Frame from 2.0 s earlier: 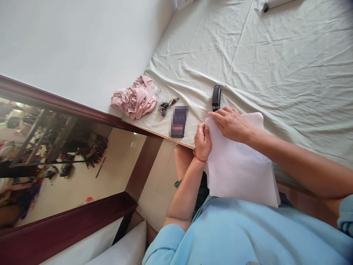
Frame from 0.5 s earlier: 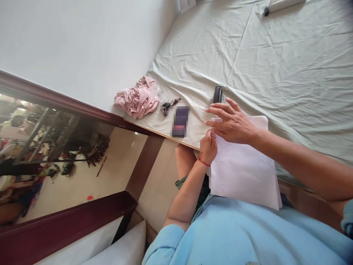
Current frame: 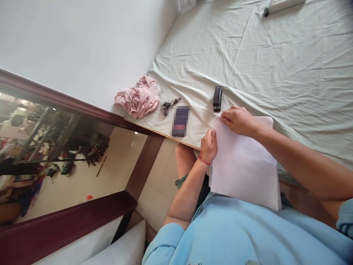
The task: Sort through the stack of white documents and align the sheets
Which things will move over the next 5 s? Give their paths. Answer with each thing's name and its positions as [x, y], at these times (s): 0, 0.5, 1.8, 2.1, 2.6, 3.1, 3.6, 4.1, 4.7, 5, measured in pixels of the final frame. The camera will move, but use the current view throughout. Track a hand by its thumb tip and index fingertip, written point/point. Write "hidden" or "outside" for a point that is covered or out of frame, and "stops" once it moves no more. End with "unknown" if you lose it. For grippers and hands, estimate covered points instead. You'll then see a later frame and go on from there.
stack of white documents: [244, 161] [244, 157] [243, 143] [243, 143] [238, 148] [234, 148] [237, 142] [236, 141] [244, 137] [245, 141]
left hand: [216, 128]/[216, 137] [218, 133]/[219, 138] [216, 122]/[216, 131] [214, 125]/[216, 131] [211, 128]/[211, 136] [203, 137]/[204, 147] [208, 137]/[207, 148] [208, 137]/[206, 148] [216, 151]/[214, 159] [219, 162]/[220, 171]
right hand: [221, 117]/[221, 123] [217, 114]/[221, 121] [224, 102]/[215, 102] [228, 107]/[214, 106] [236, 101]/[228, 95] [257, 126]/[251, 129] [256, 128]/[253, 129] [257, 129]/[257, 134] [264, 123]/[261, 124] [263, 125]/[260, 126]

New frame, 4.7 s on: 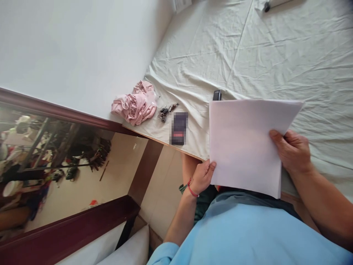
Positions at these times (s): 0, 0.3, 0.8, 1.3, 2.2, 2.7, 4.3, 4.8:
stack of white documents: [247, 146] [248, 151] [246, 156] [243, 156] [244, 160] [243, 161] [242, 159] [240, 157]
left hand: [217, 162]/[216, 169] [221, 173]/[222, 181] [219, 186]/[222, 191] [218, 186]/[221, 192] [220, 188]/[218, 200] [219, 188]/[216, 199] [217, 186]/[214, 198] [217, 184]/[213, 196]
right hand: [269, 131]/[265, 132] [268, 133]/[264, 134] [264, 136]/[260, 139] [261, 138]/[262, 142] [266, 135]/[269, 136] [267, 134]/[270, 130] [265, 135]/[275, 141] [271, 141]/[278, 136]

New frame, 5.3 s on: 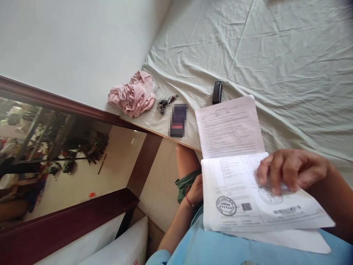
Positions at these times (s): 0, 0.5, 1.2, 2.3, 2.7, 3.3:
stack of white documents: [233, 152] [232, 145] [231, 150] [231, 147] stops
right hand: [298, 192]/[295, 200] [280, 131]/[278, 129] [262, 162]/[251, 164] [259, 127]/[265, 128] [261, 126]/[262, 126] [261, 127]/[266, 127]

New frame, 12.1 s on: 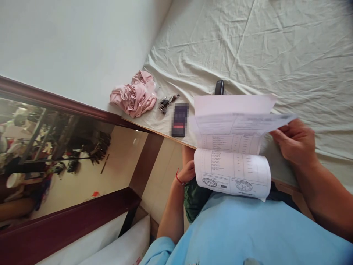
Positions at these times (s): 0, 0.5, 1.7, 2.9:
stack of white documents: [232, 146] [234, 146] [228, 147] [238, 143]
left hand: [205, 168]/[208, 161] [208, 171]/[208, 169] [203, 171]/[204, 165] [206, 164]/[200, 172]
right hand: [266, 130]/[271, 127] [261, 129]/[268, 121] [260, 173]/[243, 159] unknown

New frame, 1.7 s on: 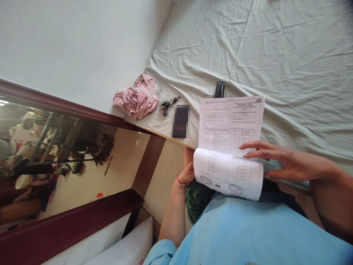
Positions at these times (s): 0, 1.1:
stack of white documents: [229, 147] [239, 144]
left hand: [205, 172]/[205, 166] [207, 165]/[202, 173]

